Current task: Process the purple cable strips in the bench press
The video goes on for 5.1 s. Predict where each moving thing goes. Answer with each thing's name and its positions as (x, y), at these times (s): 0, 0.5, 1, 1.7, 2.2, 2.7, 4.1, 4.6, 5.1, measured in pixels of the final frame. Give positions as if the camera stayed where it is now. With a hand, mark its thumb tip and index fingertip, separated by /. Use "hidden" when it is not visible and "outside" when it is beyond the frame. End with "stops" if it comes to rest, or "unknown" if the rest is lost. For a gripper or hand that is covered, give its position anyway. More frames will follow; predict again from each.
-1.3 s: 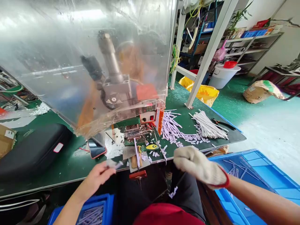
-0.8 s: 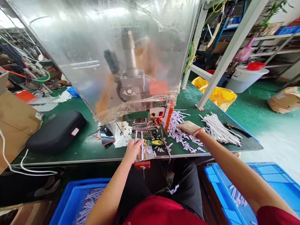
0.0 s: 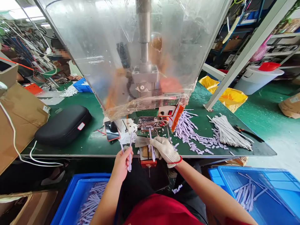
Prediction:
bunch of purple cable strips: (129, 156) (126, 157) (130, 153) (129, 144) (139, 138) (124, 154) (129, 153) (124, 152) (141, 139)
purple cable strip: (131, 152) (128, 153) (138, 152) hidden hidden hidden hidden hidden hidden
purple cable strip: (152, 145) (149, 141) (148, 143) (147, 143) (144, 143) hidden hidden hidden hidden
purple cable strip: hidden hidden hidden hidden hidden (191, 151) (147, 142) stops
left hand: (131, 146)/(131, 154) (130, 147)/(130, 155) (139, 153)/(135, 158) (140, 141)/(138, 148) (149, 139)/(148, 142) (127, 145)/(129, 151) (142, 156)/(136, 161) (131, 146)/(129, 148) (150, 137)/(149, 143)
right hand: (150, 139)/(153, 147) (147, 137)/(150, 144) (149, 142)/(150, 140) unknown

